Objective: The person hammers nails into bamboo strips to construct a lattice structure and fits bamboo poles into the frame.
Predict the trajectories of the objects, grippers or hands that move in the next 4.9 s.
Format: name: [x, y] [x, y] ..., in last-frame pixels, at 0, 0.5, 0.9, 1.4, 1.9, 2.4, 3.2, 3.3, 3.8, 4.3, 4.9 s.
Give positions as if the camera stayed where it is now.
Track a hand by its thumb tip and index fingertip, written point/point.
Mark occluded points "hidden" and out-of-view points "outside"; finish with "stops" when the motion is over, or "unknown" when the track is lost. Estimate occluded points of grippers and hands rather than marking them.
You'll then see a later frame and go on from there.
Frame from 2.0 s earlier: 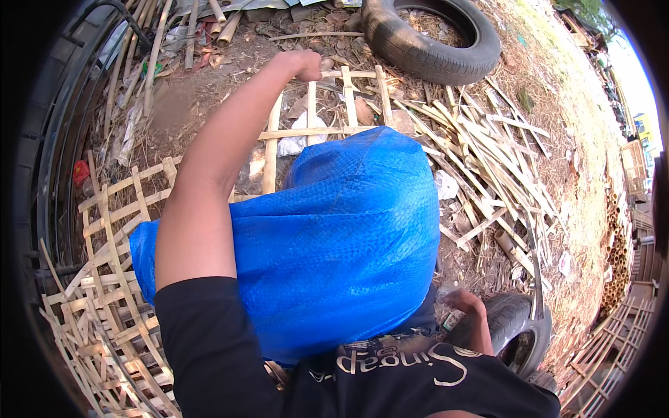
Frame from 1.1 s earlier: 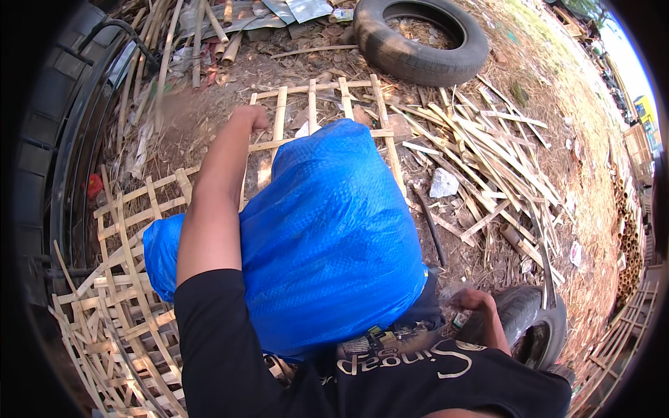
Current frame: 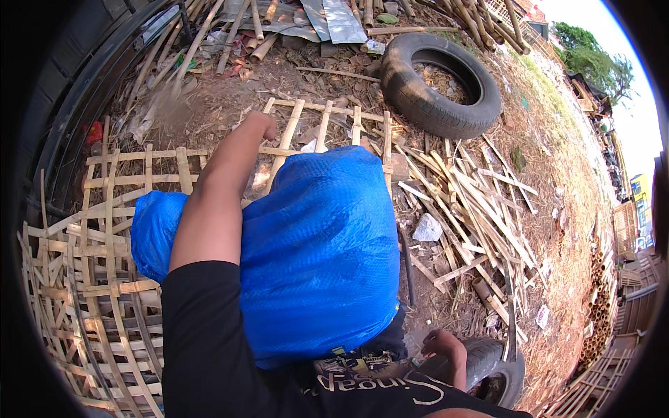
left hand: [266, 140]/[263, 135] [356, 107]/[355, 106] [386, 20]/[364, 38] [251, 82]/[251, 87] [244, 97]/[247, 100] [274, 92]/[273, 96] [313, 156]/[315, 153] [315, 156]/[317, 154] [317, 162]/[319, 158] stops
right hand: [425, 343]/[425, 346] [455, 217]/[458, 220] [298, 71]/[318, 74] [251, 81]/[257, 71] [238, 93]/[254, 98] [300, 55]/[317, 59] [322, 153]/[328, 158] [323, 152]/[328, 158] [324, 152]/[329, 157] [325, 153]/[330, 157] [320, 157]/[326, 158]

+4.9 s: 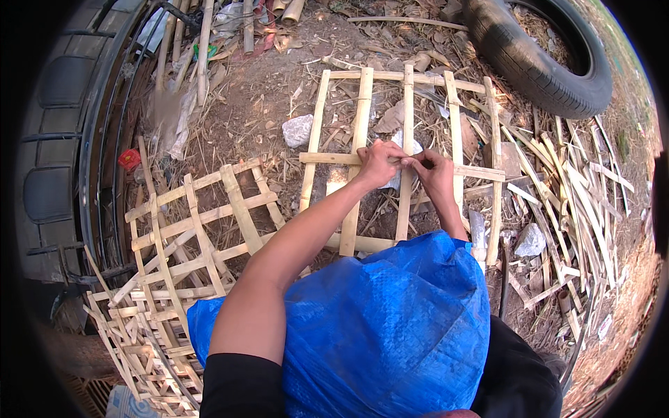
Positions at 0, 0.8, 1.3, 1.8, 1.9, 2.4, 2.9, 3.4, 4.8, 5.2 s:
claw hammer: [505, 278] [507, 272] [510, 269] [489, 175] [461, 136] [427, 144] [426, 142] [427, 143] [453, 187] [440, 191]
left hand: [405, 166]/[407, 160] [404, 163]/[403, 157] [404, 159]/[407, 157] [397, 156]/[396, 154] [407, 153]/[405, 151] [402, 152]/[401, 146] [413, 158]/[412, 155] stops
right hand: [408, 162]/[415, 161] [487, 300]/[502, 297] [508, 283]/[511, 289] [462, 196]/[477, 217] [444, 164]/[458, 179] [419, 168]/[437, 169] [416, 166]/[435, 167] [416, 166]/[436, 168] [455, 216]/[447, 234] [446, 220]/[447, 232]

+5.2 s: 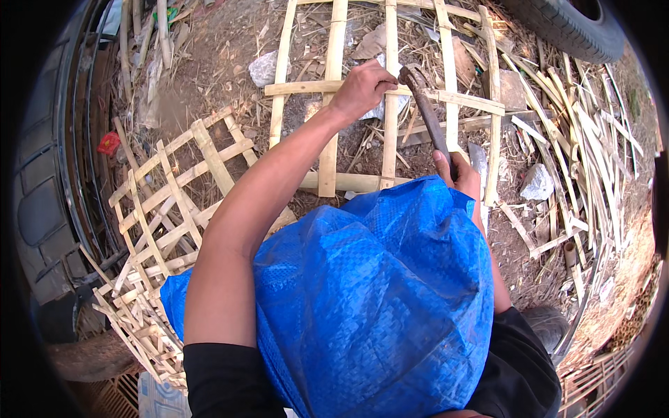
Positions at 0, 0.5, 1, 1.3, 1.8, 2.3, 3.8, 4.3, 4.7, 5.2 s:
claw hammer: [430, 118] [430, 118] [439, 116] [436, 115] [436, 113] [435, 110] [449, 105] [437, 108] [436, 112] [440, 106]
left hand: [392, 85]/[394, 81] [395, 86]/[394, 82] [393, 85]/[395, 82] [392, 86]/[394, 81] [393, 88]/[392, 83] [391, 86]/[390, 82] [399, 87]/[395, 82] [399, 88]/[395, 84] [382, 86]/[373, 75] [386, 88]/[368, 82]
right hand: [439, 153]/[442, 167] [437, 156]/[438, 169] [441, 154]/[444, 173] [440, 155]/[444, 169] [440, 155]/[445, 167] [441, 154]/[452, 167] [449, 145]/[460, 159] [447, 147]/[456, 162] [446, 151]/[453, 170] [444, 147]/[457, 159]

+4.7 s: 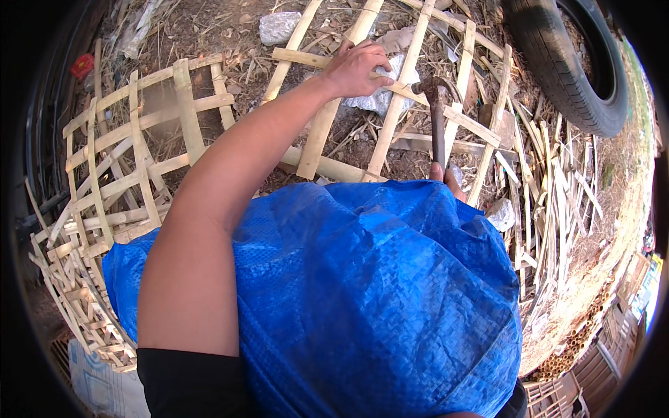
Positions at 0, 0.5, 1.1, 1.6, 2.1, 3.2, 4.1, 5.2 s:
claw hammer: [437, 125] [442, 121] [447, 114] [450, 121] [474, 105] [491, 114] [440, 119] [487, 97]
left hand: [390, 84]/[385, 71] [393, 87]/[376, 75] [386, 61]/[367, 40] [367, 47]/[344, 49] [370, 46]/[346, 47] [368, 46]/[345, 46] stops
right hand: [436, 164]/[434, 184] [436, 161]/[442, 174] [444, 154]/[448, 173] [447, 159]/[453, 176] [466, 149]/[468, 166] [483, 155]/[480, 164] [458, 152]/[464, 168] [481, 143]/[480, 166]

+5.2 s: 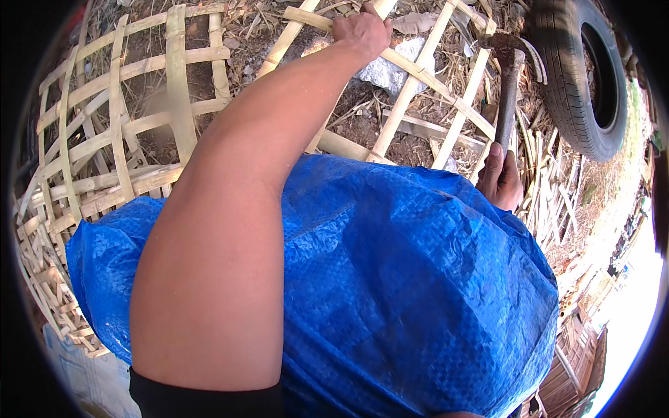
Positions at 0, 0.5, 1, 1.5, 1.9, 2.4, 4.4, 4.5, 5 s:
claw hammer: [507, 102] [461, 103] [520, 108] [469, 109] [487, 131] [473, 112] [446, 99] [452, 94] [506, 103]
left hand: [389, 22]/[362, 12] [390, 22]/[368, 25] [392, 24]/[368, 24] [391, 21]/[358, 14] [398, 16]/[371, 20] [397, 17]/[367, 13] [386, 6]/[359, 16] stops
right hand: [494, 144]/[486, 165] [471, 140]/[469, 160] [492, 143]/[476, 162] [469, 149]/[457, 166] [480, 161]/[464, 183] [464, 147]/[454, 168] [442, 131]/[441, 150] [452, 127]/[446, 149] [471, 129]/[459, 144]

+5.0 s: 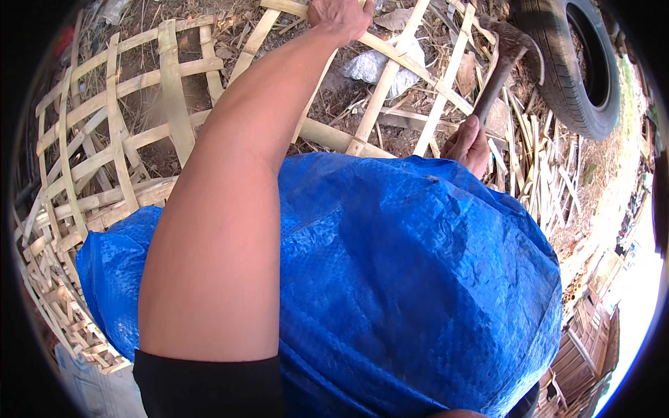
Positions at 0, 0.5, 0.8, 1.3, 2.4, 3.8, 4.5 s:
claw hammer: [492, 87] [458, 75] [473, 72] [489, 100] [457, 81] [426, 88] [425, 96]
right hand: [460, 115]/[451, 132] [472, 111]/[468, 137] [475, 111]/[458, 138] [457, 123]/[445, 141] [458, 112]/[451, 133] [431, 118]/[442, 133] [428, 129]/[432, 144]

